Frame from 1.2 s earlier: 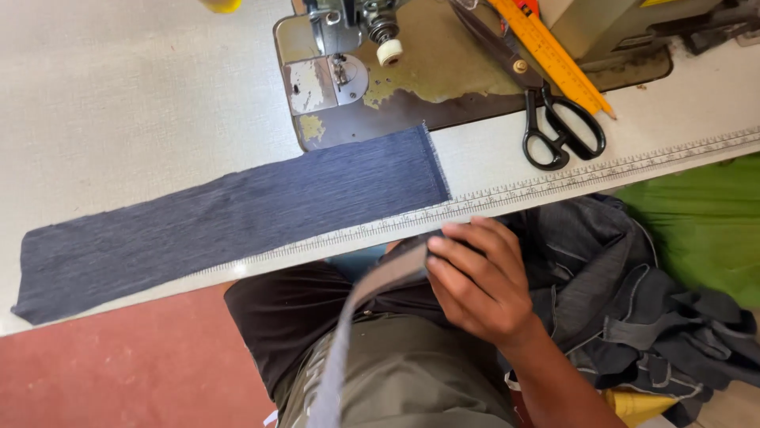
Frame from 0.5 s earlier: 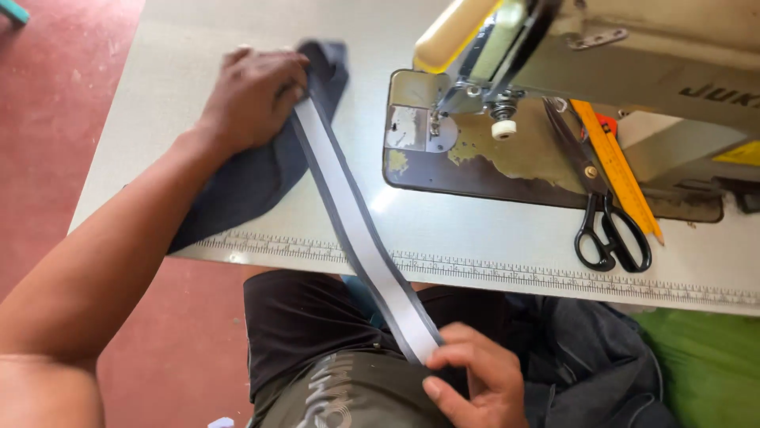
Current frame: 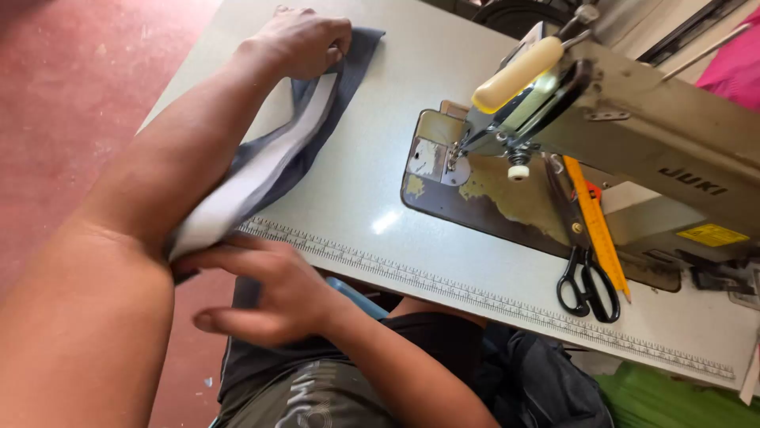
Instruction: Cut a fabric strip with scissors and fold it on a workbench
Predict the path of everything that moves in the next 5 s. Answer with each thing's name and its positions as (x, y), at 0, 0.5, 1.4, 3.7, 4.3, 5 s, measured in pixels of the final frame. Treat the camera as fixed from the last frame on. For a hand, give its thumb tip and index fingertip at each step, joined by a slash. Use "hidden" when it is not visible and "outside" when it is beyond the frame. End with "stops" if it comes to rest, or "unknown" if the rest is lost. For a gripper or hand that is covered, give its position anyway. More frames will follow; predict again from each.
wide dark blue denim strip: (299, 160) (350, 150) (358, 208) (336, 233) (322, 223) (312, 215)
narrow denim strip with white interfacing: (268, 164) (350, 155) (369, 193) (345, 213) (329, 202) (329, 193)
left hand: (339, 49)/(340, 49) (276, 63)/(279, 74) (252, 115)/(263, 99) (206, 132)/(211, 108) (208, 131)/(196, 120) unknown
right hand: (204, 314)/(190, 261) (448, 292)/(458, 298) (483, 275)/(499, 263) (606, 325)/(621, 309) (462, 263)/(471, 259) (490, 257)/(498, 231)

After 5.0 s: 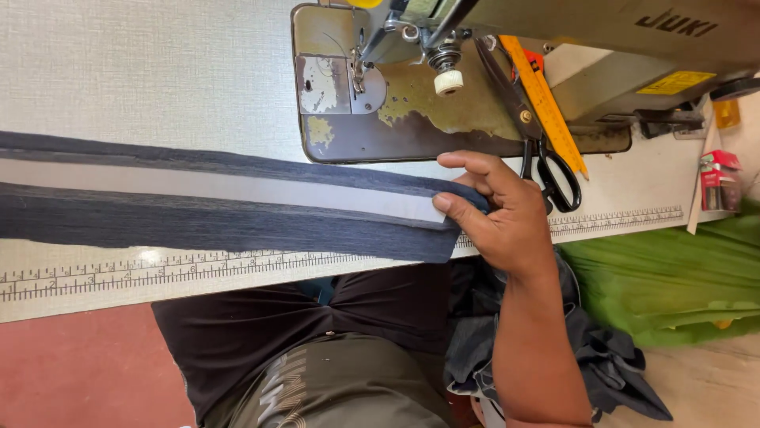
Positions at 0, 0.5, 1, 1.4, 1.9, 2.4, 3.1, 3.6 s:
wide dark blue denim strip: (190, 224) (207, 181) (182, 192) (163, 195) (189, 178) (170, 184) (207, 178) (203, 181)
narrow denim strip with white interfacing: (196, 187) (203, 147) (180, 152) (159, 156) (184, 144) (172, 153) stops
right hand: (440, 194)/(442, 160) (404, 133)/(408, 96) (401, 133)/(408, 86) (396, 135)/(405, 92) (405, 124)/(415, 88) (391, 122)/(403, 78) stops

